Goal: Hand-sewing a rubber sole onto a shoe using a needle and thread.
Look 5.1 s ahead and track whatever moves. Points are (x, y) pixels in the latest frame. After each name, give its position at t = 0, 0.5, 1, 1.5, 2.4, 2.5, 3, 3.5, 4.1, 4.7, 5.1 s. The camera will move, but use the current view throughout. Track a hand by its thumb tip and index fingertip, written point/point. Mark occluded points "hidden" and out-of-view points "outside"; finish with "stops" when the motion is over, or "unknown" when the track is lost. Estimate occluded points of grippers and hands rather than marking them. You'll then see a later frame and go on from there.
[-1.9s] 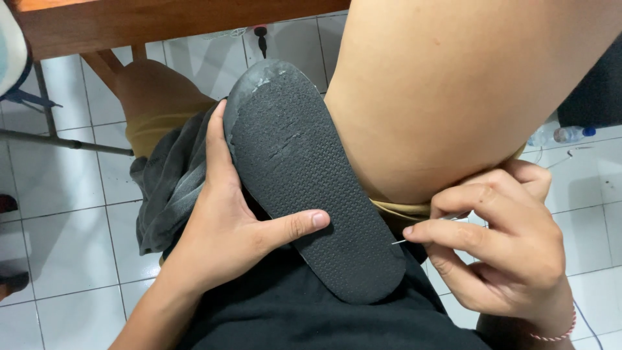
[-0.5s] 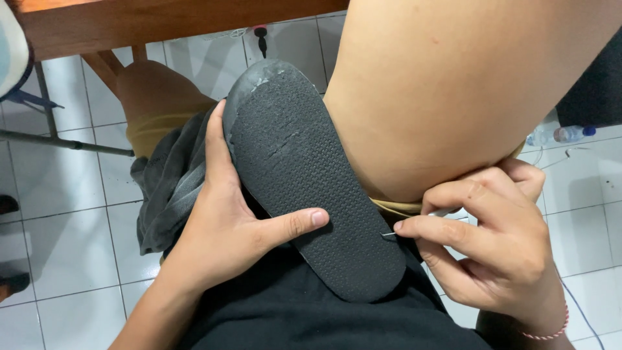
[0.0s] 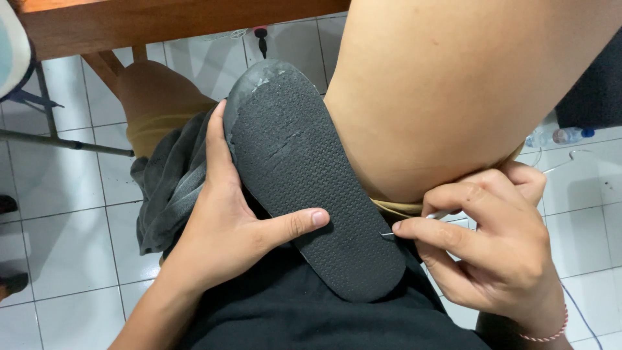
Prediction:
black sandal with beaded flowers: (311, 182) (311, 182) (312, 182) (312, 183) (310, 179) (309, 180) (309, 180) (310, 181) (311, 180) (310, 181) (278, 180)
thin metal hooked needle tool: (452, 212) (448, 214) (452, 213) (453, 214) (462, 217) (462, 217) (465, 220) (459, 213) (455, 213) (468, 220) (487, 217)
left hand: (323, 216)/(221, 98) (323, 215)/(222, 101) (324, 216)/(224, 100) (324, 217)/(224, 101) (324, 214)/(219, 98) (323, 213)/(220, 100) (321, 212)/(222, 101) (323, 215)/(222, 101) (324, 215)/(220, 101) (323, 214)/(218, 100) (251, 182)/(220, 134)
right hand: (415, 218)/(400, 231) (429, 215)/(394, 229) (421, 214)/(399, 232) (420, 217)/(398, 233) (425, 215)/(395, 228) (423, 216)/(393, 226) (424, 218)/(396, 229) (428, 208)/(397, 220) (425, 211)/(399, 225) (412, 226)/(407, 219) (431, 222)/(431, 215)

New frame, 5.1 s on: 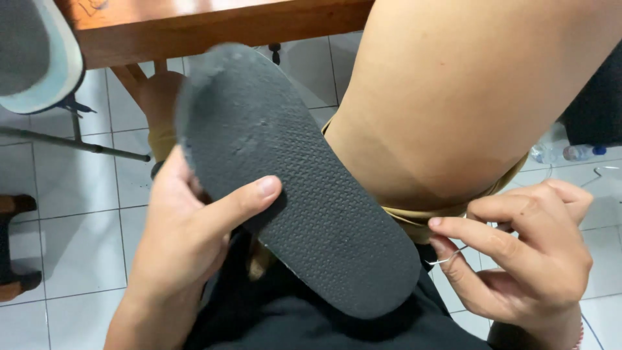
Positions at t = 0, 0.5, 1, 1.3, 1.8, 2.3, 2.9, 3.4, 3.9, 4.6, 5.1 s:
black sandal with beaded flowers: (294, 185) (223, 233) (178, 182) (312, 124) (295, 186) (374, 227) (352, 240) (348, 224) (345, 228) stops
thin metal hooked needle tool: (494, 226) (500, 223) (489, 223) (493, 224) (554, 237) (531, 232) (467, 242) (428, 235) (416, 233) (410, 235) (408, 237)
left hand: (271, 184)/(243, 140) (126, 285)/(132, 233) (73, 157)/(44, 120) (244, 115)/(276, 94) (240, 180)/(222, 140) (336, 233)/(357, 205) (297, 213)/(299, 237) (306, 207)/(325, 210) (310, 209)/(325, 214) (306, 207)/(330, 204) (307, 207)/(332, 204)
right hand: (439, 230)/(439, 223) (437, 224)/(436, 219) (430, 225)/(425, 223) (432, 230)/(429, 224) (517, 273)/(498, 219) (491, 228)/(486, 226) (406, 240)/(409, 238) (378, 242)/(380, 241) (366, 243)/(372, 243) (362, 248)/(363, 246) (362, 249)/(363, 247)

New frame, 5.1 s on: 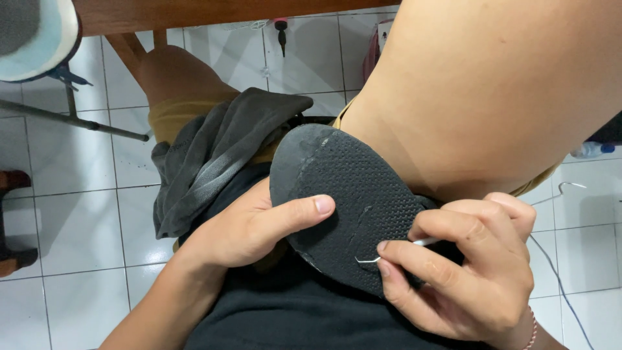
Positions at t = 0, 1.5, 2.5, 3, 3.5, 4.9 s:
thin metal hooked needle tool: (437, 238) (448, 226) (450, 225) (456, 213) stops
right hand: (384, 249)/(385, 247) (390, 228)/(389, 225) (392, 225)/(390, 222) (438, 206)/(404, 212) (437, 199)/(402, 208) (434, 199)/(403, 204)

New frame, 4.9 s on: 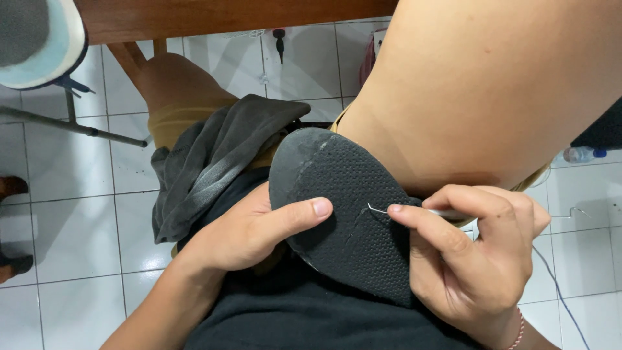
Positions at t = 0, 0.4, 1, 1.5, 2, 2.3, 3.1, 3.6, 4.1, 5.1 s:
thin metal hooked needle tool: (452, 214) (450, 214) (445, 212) (451, 213) (452, 211) (473, 219) (465, 225) (441, 230) (430, 235) (429, 234)
right hand: (428, 201)/(398, 206) (424, 202)/(396, 208) (424, 204)/(384, 208) (424, 200)/(397, 210) (429, 199)/(392, 204) (449, 204)/(409, 204) (428, 222)/(408, 228) (412, 232)/(386, 240) (398, 234)/(378, 244) (403, 234)/(376, 243)

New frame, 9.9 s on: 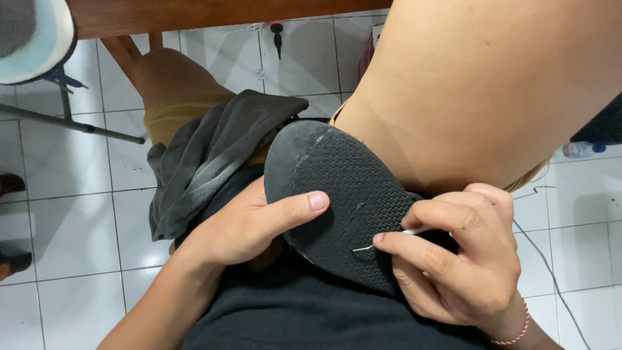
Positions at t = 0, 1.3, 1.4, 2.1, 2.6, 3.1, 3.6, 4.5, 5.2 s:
black sandal with beaded flowers: (359, 218) (357, 217) (357, 217) (368, 230) (381, 245) (370, 240) (353, 258) (342, 247) (335, 244)
thin metal hooked needle tool: (431, 227) (435, 232) (437, 227) (461, 232) (518, 228) (449, 206) (450, 222) (422, 223) (413, 225)
left hand: (321, 199)/(342, 191) (317, 194)/(339, 197) (318, 197)/(344, 193) (339, 242)/(364, 222) (365, 267)/(367, 253) (352, 271)/(354, 145) (322, 293)/(326, 191) (316, 282)/(337, 189) (311, 278)/(333, 190)
right hand: (400, 230)/(379, 237) (409, 234)/(381, 243) (411, 232)/(384, 236) (419, 234)/(404, 242) (445, 217)/(444, 220) (405, 213)/(388, 212) (395, 230)/(379, 227) (372, 234)/(361, 228) (351, 231)/(356, 241)

